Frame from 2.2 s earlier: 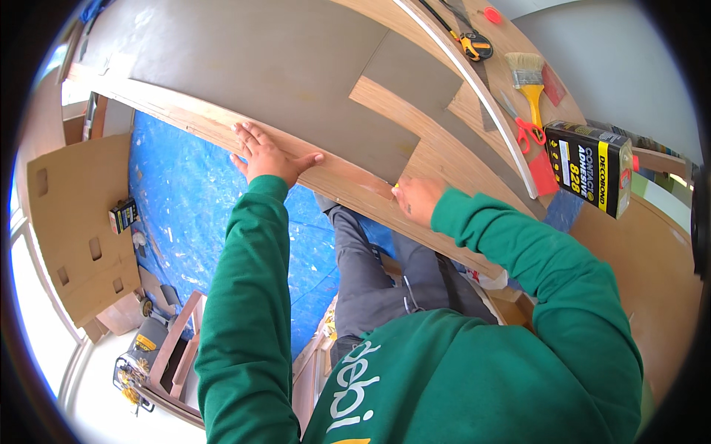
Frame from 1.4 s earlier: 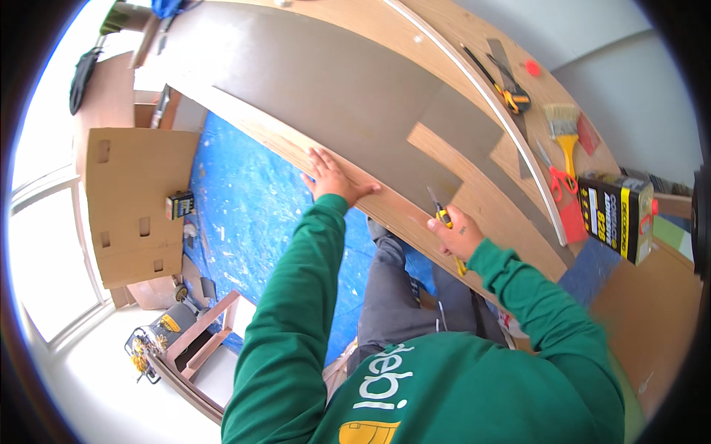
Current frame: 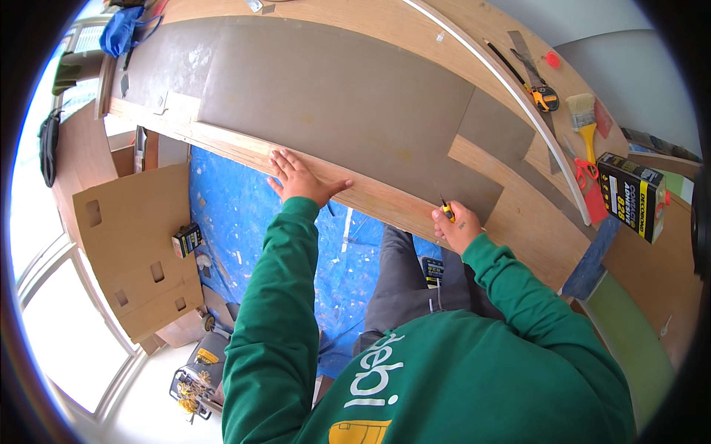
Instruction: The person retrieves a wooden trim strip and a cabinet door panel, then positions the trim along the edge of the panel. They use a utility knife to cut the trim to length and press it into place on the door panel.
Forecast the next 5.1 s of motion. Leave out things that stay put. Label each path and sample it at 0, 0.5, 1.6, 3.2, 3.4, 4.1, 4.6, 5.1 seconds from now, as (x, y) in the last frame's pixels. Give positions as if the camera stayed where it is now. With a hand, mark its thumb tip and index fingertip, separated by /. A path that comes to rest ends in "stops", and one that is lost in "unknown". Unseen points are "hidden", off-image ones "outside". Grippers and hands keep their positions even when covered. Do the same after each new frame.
yellow and black utility knife: (448, 211) (441, 208) (341, 165) (353, 168) (338, 165) (346, 166) (388, 184) (404, 191)
right hand: (435, 210)/(442, 220) (430, 208)/(438, 213) (341, 166)/(356, 174) (357, 169)/(374, 176) (337, 165)/(355, 173) (344, 168)/(363, 175) (386, 185)/(405, 192) (404, 193)/(420, 200)

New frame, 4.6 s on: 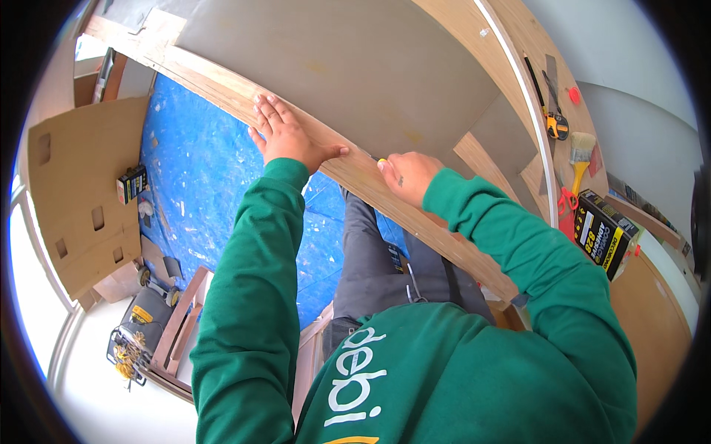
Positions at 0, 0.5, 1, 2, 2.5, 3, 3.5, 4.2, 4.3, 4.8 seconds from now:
yellow and black utility knife: (382, 163) (397, 174) (411, 187) (413, 183) (354, 147) (365, 154) (408, 183) (432, 202) (435, 206) (453, 201)
right hand: (382, 164)/(397, 176) (399, 176)/(411, 188) (413, 189)/(424, 197) (411, 185)/(422, 194) (355, 146)/(371, 157) (364, 156)/(381, 165) (405, 186)/(418, 193) (429, 206)/(440, 211) (433, 209)/(443, 214) (436, 201)/(449, 209)

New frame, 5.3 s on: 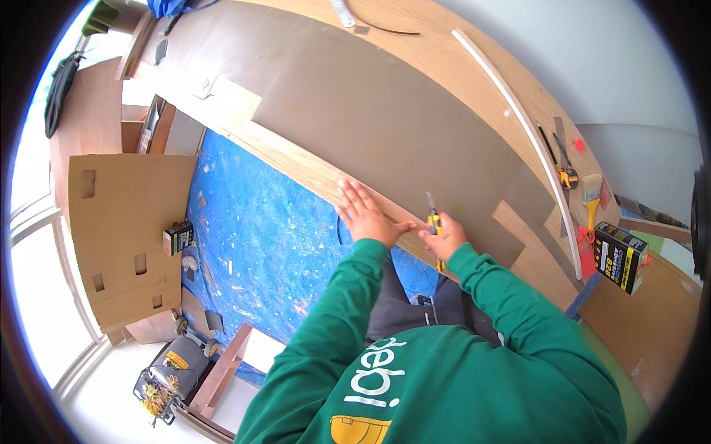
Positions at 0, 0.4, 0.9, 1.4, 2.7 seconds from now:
yellow and black utility knife: (434, 225) (440, 226) (433, 226) (431, 228) (338, 167)
left hand: (413, 225)/(351, 183) (382, 213)/(324, 177) (342, 188)/(284, 146) (338, 184)/(277, 143) (343, 177)/(279, 144)
right hand: (420, 231)/(431, 226) (424, 233)/(435, 231) (419, 232)/(431, 229) (418, 234)/(431, 230) (340, 169)/(352, 177)

